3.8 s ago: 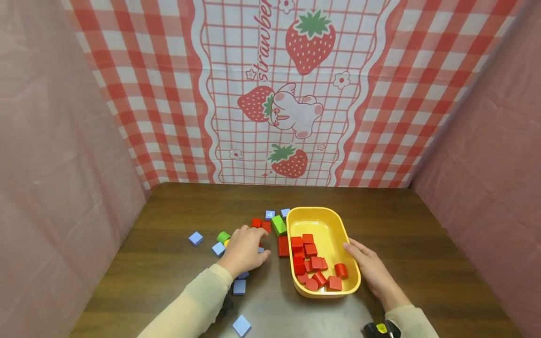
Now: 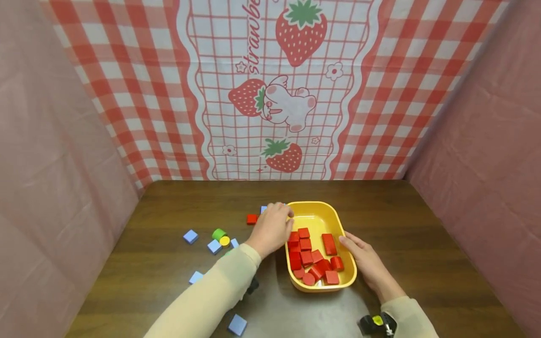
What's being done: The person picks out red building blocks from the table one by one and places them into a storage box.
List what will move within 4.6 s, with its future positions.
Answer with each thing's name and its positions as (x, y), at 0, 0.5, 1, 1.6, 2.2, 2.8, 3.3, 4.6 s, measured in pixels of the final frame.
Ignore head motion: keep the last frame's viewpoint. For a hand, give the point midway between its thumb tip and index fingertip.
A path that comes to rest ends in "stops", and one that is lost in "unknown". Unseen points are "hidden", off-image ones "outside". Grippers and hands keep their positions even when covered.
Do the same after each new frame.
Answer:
red square block: (251, 220) (259, 217) (268, 215) (320, 248) stops
red square block: (261, 224) (261, 224) (261, 224) (261, 224) (261, 224) (261, 224) (270, 236) (317, 241)
left hand: (298, 219) (262, 227) (278, 218) (327, 251) (328, 249) (299, 217) (274, 236) (322, 241)

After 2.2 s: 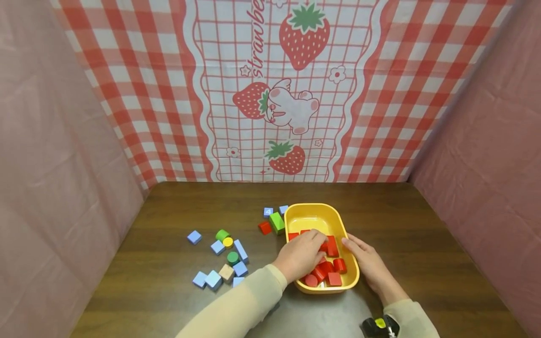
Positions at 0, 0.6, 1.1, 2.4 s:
red square block: (265, 227) (265, 227) (273, 237) (320, 242)
left hand: (331, 250) (302, 219) (277, 237) (324, 243)

